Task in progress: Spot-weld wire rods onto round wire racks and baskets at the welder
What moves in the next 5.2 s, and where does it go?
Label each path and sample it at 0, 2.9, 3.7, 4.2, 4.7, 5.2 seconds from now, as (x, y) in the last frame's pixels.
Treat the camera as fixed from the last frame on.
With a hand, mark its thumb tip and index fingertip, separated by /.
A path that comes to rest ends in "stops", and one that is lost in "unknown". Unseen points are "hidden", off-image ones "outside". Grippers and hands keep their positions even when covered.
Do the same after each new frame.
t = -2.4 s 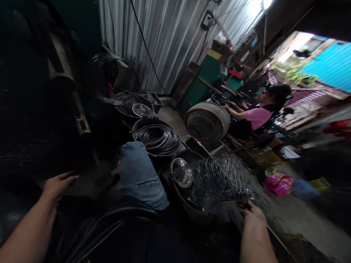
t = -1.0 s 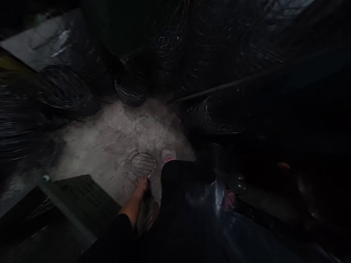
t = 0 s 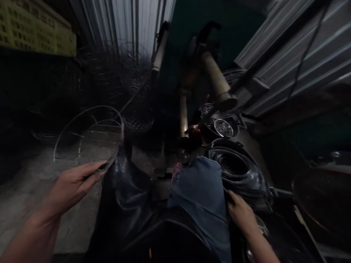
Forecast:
round wire rack basket: (92, 140) (180, 181) (180, 181) (180, 181) (180, 181) (175, 182)
thin wire ring: hidden hidden (256, 188) outside (248, 185) (174, 172)
left hand: (101, 172)/(105, 163) (229, 199)/(227, 197) (227, 186)/(230, 187) (250, 210)/(255, 213) (223, 203)/(230, 191) (161, 182)/(161, 160)

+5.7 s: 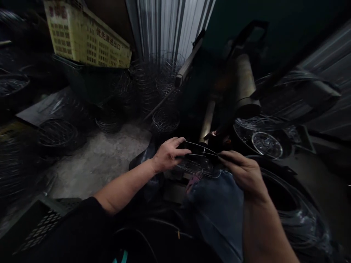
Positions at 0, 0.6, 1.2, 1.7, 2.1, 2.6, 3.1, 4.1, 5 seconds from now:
round wire rack basket: (197, 161) (204, 153) (207, 147) (206, 143) (207, 143) (205, 144) (203, 146) (208, 145) (208, 146)
thin wire ring: (201, 149) (207, 144) (210, 138) (210, 134) (211, 134) (207, 140) (206, 142) (211, 142) (210, 143)
left hand: (180, 156)/(190, 151) (190, 149)/(195, 150) (193, 144)/(195, 144) (193, 140)/(196, 140) (195, 139)/(197, 137) (198, 159)/(199, 144) (200, 155)/(194, 139) (204, 155)/(199, 139) (202, 156)/(199, 138)
right hand: (217, 159)/(216, 156) (222, 151)/(223, 152) (222, 143)/(224, 145) (223, 140)/(224, 141) (223, 139)/(223, 141) (227, 156)/(230, 154) (220, 156)/(218, 154) (224, 165)/(227, 163) (220, 169)/(221, 169)

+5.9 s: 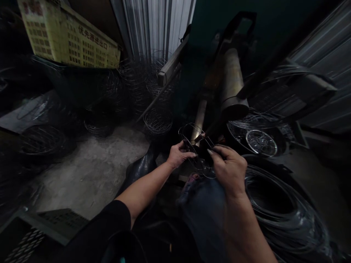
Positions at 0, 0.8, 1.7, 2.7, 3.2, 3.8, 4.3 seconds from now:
left hand: (197, 156)/(192, 143) (194, 154)/(191, 150) (191, 149)/(190, 153) (192, 166)/(194, 151) (192, 163)/(190, 145) (195, 159)/(190, 141) (195, 158)/(190, 139)
right hand: (212, 150)/(208, 151) (216, 165)/(213, 164) (216, 172)/(215, 169) (216, 180)/(216, 178) (217, 163)/(211, 161) (215, 156)/(214, 154) (218, 174)/(215, 169)

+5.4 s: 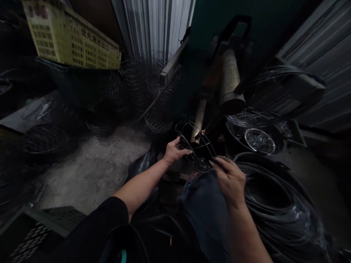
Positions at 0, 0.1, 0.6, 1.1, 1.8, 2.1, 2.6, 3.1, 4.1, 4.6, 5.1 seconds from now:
round wire rack basket: (195, 147) (196, 146) (199, 146) (195, 147) (196, 147) (198, 147) (198, 149) (198, 144) (197, 147) (187, 152) (176, 158)
thin wire ring: (198, 144) (199, 143) (201, 143) (199, 144) (199, 144) (201, 144) (201, 146) (200, 140) (197, 143) (189, 149) (178, 157)
left hand: (194, 152)/(187, 138) (193, 151)/(186, 136) (195, 148)/(190, 140) (189, 143)/(186, 144) (189, 142)/(187, 143) (188, 142)/(188, 143) (189, 142)/(188, 145) (185, 139)/(187, 145) (185, 142)/(187, 148) (184, 155)/(178, 149) (175, 169)/(182, 152)
right hand: (212, 162)/(211, 160) (211, 157)/(210, 156) (213, 151)/(213, 151) (210, 156)/(210, 155) (211, 156)/(209, 156) (211, 152)/(209, 152) (213, 153)/(214, 147) (213, 143)/(214, 140) (211, 141)/(215, 138) (220, 185)/(228, 181) (203, 184)/(207, 176)

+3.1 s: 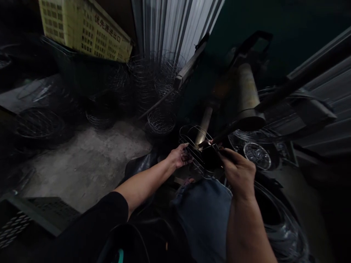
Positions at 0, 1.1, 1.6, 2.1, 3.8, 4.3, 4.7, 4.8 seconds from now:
round wire rack basket: (202, 151) (200, 154) (189, 157) (178, 163) (170, 164) (183, 166) (177, 156) (179, 159)
thin wire ring: (204, 148) (201, 150) (192, 155) (180, 162) (170, 162) (185, 165) (178, 156) (180, 159)
left hand: (188, 144)/(189, 150) (188, 147)/(189, 154) (186, 161)/(180, 154) (175, 174)/(185, 157) (165, 175)/(165, 153) (171, 169)/(183, 155) (165, 159)/(180, 150) (165, 159)/(181, 152)
right hand: (219, 154)/(219, 150) (217, 151)/(220, 148) (220, 197)/(228, 193) (207, 195)/(209, 186) unknown

